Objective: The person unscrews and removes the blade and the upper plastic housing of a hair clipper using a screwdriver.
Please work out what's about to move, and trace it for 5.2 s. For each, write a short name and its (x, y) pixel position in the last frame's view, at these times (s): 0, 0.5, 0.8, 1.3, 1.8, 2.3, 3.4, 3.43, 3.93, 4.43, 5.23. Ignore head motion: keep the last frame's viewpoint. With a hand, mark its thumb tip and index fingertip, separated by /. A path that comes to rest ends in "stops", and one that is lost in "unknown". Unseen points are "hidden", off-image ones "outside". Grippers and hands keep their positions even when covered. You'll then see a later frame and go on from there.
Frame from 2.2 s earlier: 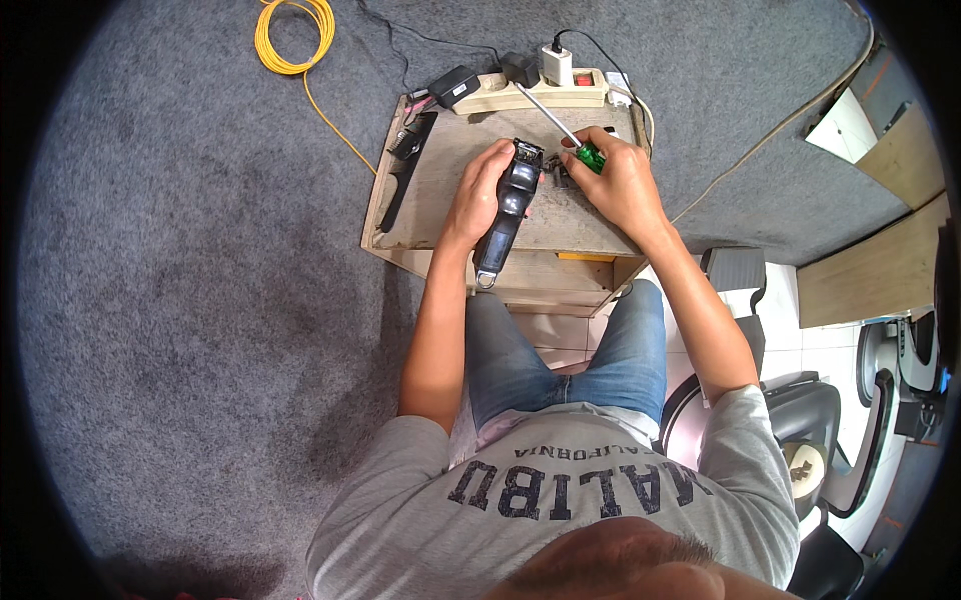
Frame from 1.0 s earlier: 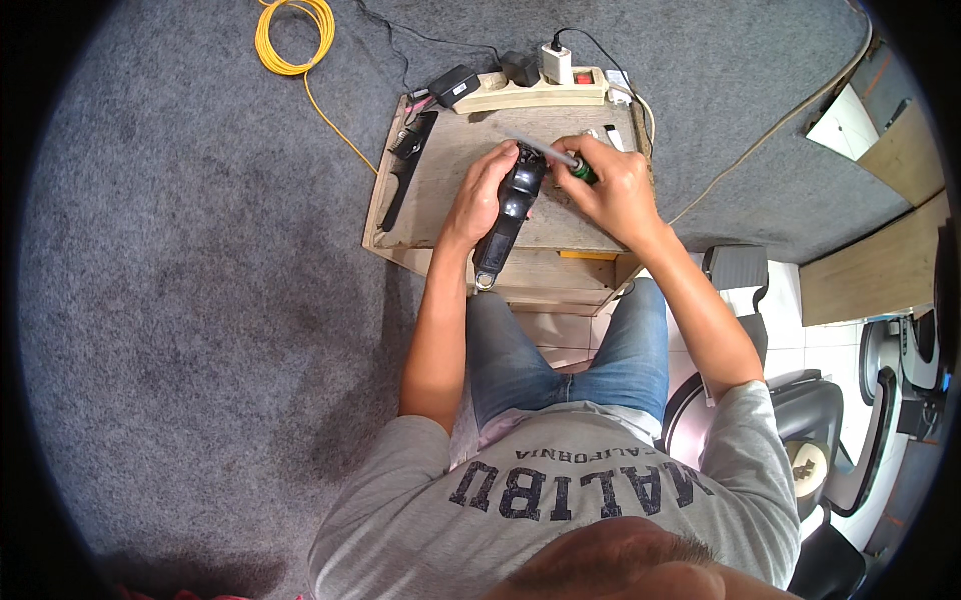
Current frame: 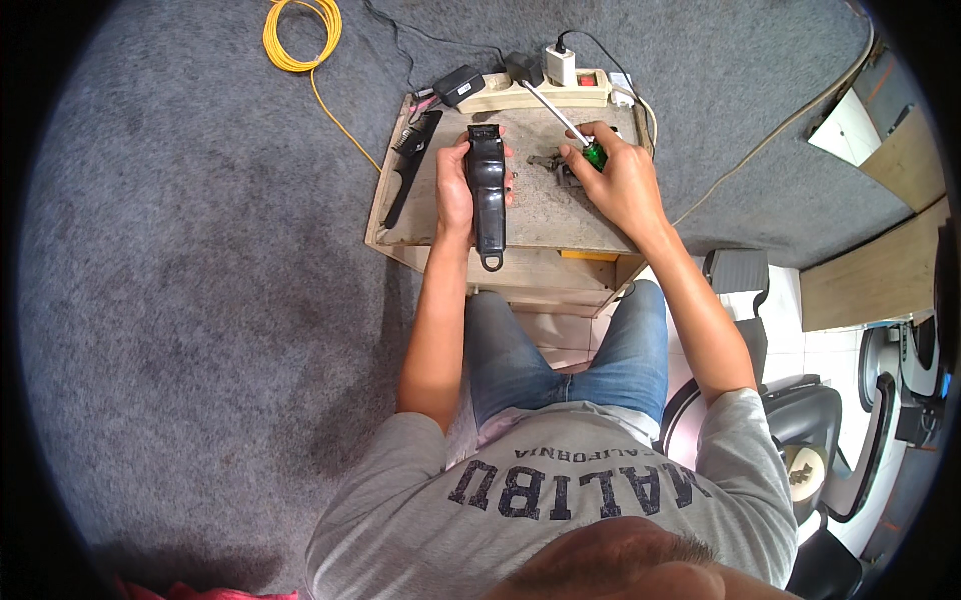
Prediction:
black and maroon hair clipper: (488, 192) (514, 194) (502, 184) (479, 174) (480, 174) (515, 181) (509, 182) (510, 182) (510, 186) (512, 199) (511, 204)
green-handled screwdriver: (571, 129) (577, 125) (577, 128) (582, 121) (581, 122) (593, 188) (640, 145) (639, 142) (581, 94) (567, 104) (617, 116)
left hand: (458, 143)/(502, 132) (522, 138)/(529, 135) (522, 130)/(516, 136) (452, 125)/(496, 144) (459, 123)/(501, 132) (506, 145)/(521, 141) (504, 145)/(529, 148) (505, 145)/(529, 147) (523, 164)/(525, 142) (544, 195)/(520, 140) (529, 170)/(543, 156)
right hand: (566, 153)/(580, 139) (568, 147)/(579, 137) (568, 148)/(576, 136) (573, 144)/(578, 135) (581, 142)/(595, 127) (602, 216)/(601, 182) (637, 167)/(643, 156) (637, 164)/(643, 154) (596, 116)/(595, 105) (580, 124)/(589, 118) (600, 133)/(611, 120)

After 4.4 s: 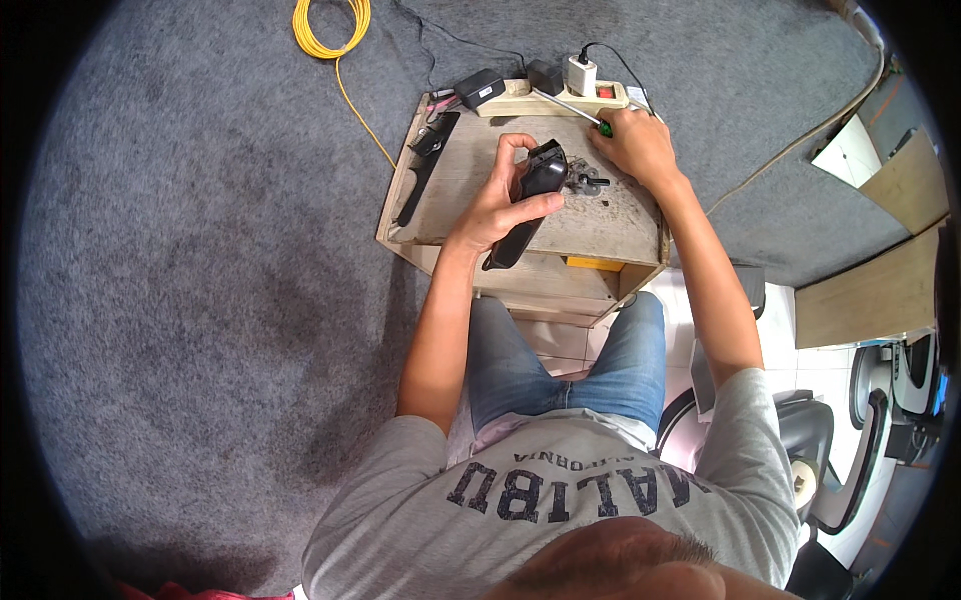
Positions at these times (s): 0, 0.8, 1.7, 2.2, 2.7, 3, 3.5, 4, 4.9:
black and maroon hair clipper: (527, 204) (526, 209) (519, 194) (498, 183) (519, 200) (519, 202) (520, 203) (525, 207) (527, 210)
green-handled screwdriver: (581, 114) (632, 129) (603, 220) (591, 243) (611, 208) (615, 209) (616, 212) (624, 219) (625, 221)
left hand: (560, 202)/(537, 147) (546, 177)/(559, 164) (509, 155)/(531, 150) (495, 137)/(531, 154) (519, 161)/(550, 170) (530, 169)/(553, 175) (531, 167)/(554, 154) (548, 174)/(565, 152) (562, 180)/(577, 164)
right hand: (593, 134)/(602, 129) (615, 144)/(625, 132) (619, 240)/(614, 210) (601, 266)/(596, 237) (621, 235)/(615, 202) (627, 235)/(620, 202) (627, 239)/(619, 208) (639, 235)/(619, 217) (639, 248)/(637, 203)

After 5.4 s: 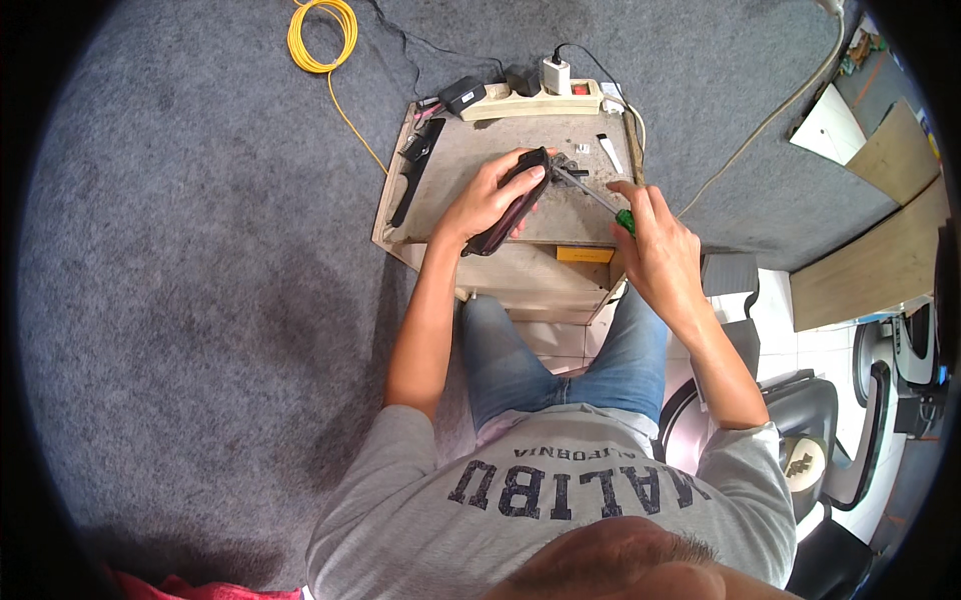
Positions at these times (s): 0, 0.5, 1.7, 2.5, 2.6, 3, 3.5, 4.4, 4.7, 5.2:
left hand: (542, 171)/(554, 159) (542, 171)/(556, 158) (539, 176)/(553, 161) (536, 176)/(552, 161) (536, 174)/(551, 161) (539, 174)/(553, 161) (536, 173)/(552, 162) (519, 166)/(532, 159) stops
right hand: (619, 227)/(618, 187) (624, 227)/(620, 171) (619, 235)/(622, 167) (623, 237)/(631, 177) (624, 235)/(630, 171) (620, 236)/(632, 175) (618, 237)/(624, 181) (606, 223)/(602, 200) stops

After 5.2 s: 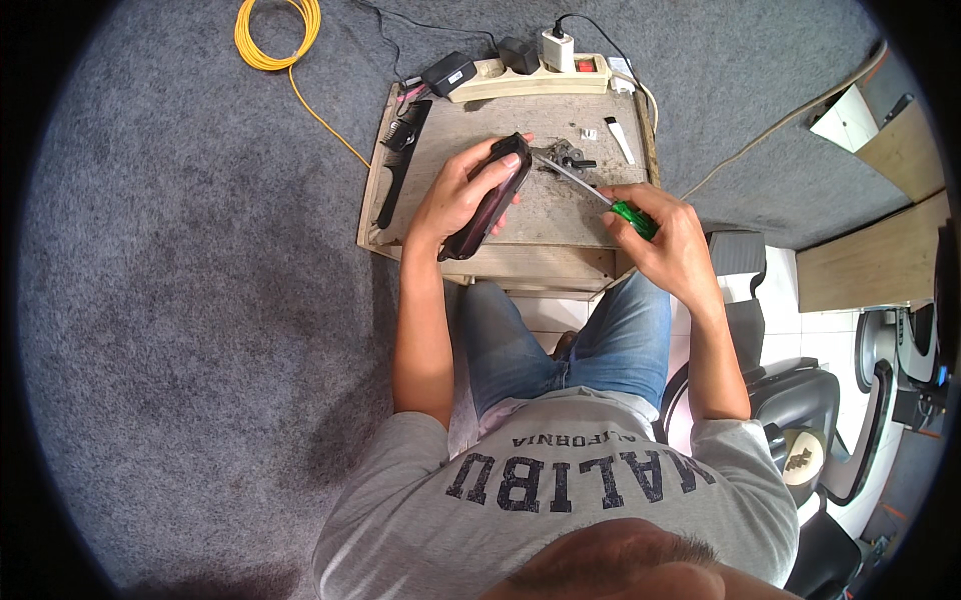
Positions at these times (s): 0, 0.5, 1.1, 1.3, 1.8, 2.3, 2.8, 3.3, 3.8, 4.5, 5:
black and maroon hair clipper: (488, 196) (490, 197) (489, 196) (488, 195) (487, 195) (483, 190) (471, 180) (471, 182) (464, 180) (460, 181) (468, 179)
green-handled screwdriver: (601, 196) (599, 198) (603, 190) (609, 187) (537, 136) (551, 142) (582, 161) (572, 218) (560, 246) (557, 258) (548, 249)
left hand: (514, 159)/(529, 145) (516, 159)/(532, 146) (518, 159)/(532, 144) (514, 154)/(527, 142) (514, 156)/(526, 151) (503, 149)/(520, 139) (451, 125)/(492, 132) (446, 128)/(495, 128) (431, 126)/(480, 132) (430, 124)/(474, 141) (442, 123)/(480, 145)
right hand: (612, 221)/(608, 196) (619, 221)/(613, 187) (621, 215)/(623, 166) (620, 210)/(628, 176) (536, 165)/(552, 168) (558, 170)/(569, 167) (585, 201)/(598, 171) (586, 246)/(582, 216) (578, 267)/(571, 239) (574, 281)/(565, 257) (564, 271)/(550, 252)

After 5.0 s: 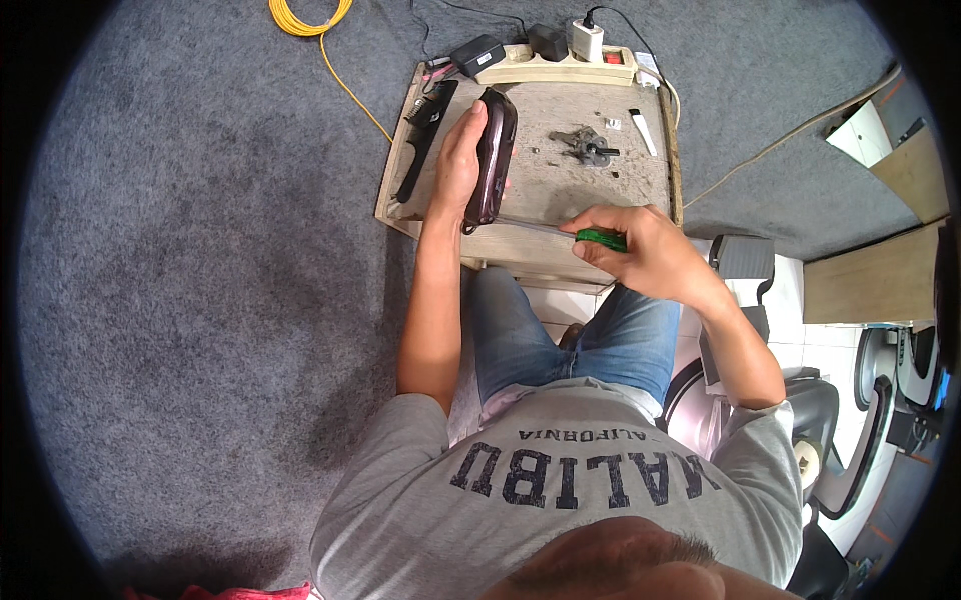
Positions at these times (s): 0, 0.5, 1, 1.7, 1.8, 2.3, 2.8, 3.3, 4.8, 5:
black and maroon hair clipper: (491, 159) (488, 154) (498, 144) stops
green-handled screwdriver: (568, 232) (567, 222) (583, 205) (579, 203) (583, 205) (585, 203) (586, 202) (584, 213) (587, 204) (589, 203)
left hand: (469, 102)/(504, 126) (466, 94)/(500, 124) (474, 84)/(506, 107) (473, 84)/(504, 104) stops
right hand: (583, 255)/(570, 236) (592, 236)/(585, 204) (610, 220)/(601, 189) (594, 225)/(597, 210) (599, 226)/(601, 207) (602, 216)/(615, 203) (603, 217)/(622, 196) (602, 228)/(615, 219) (612, 220)/(628, 201) (613, 213)/(626, 197)

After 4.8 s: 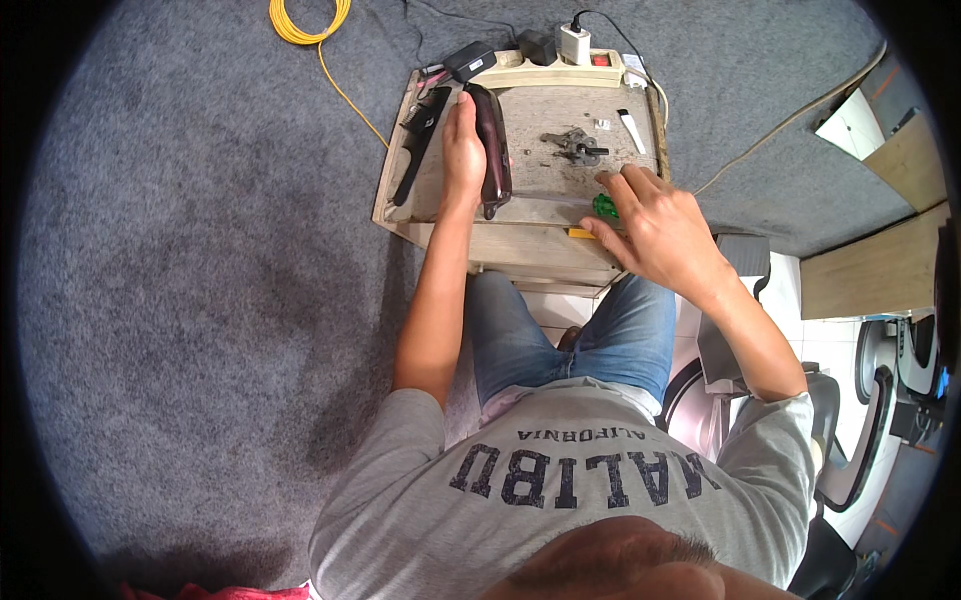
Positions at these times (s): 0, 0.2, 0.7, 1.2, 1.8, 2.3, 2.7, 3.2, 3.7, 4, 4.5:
right hand: (605, 217)/(619, 198) (605, 211)/(617, 194) (607, 210)/(617, 196) (611, 214)/(625, 201) (606, 221)/(615, 199) (610, 220)/(621, 206) (621, 207)/(623, 193) (618, 207)/(621, 183) (616, 201)/(616, 179) (616, 204)/(622, 186) (622, 204)/(622, 187)

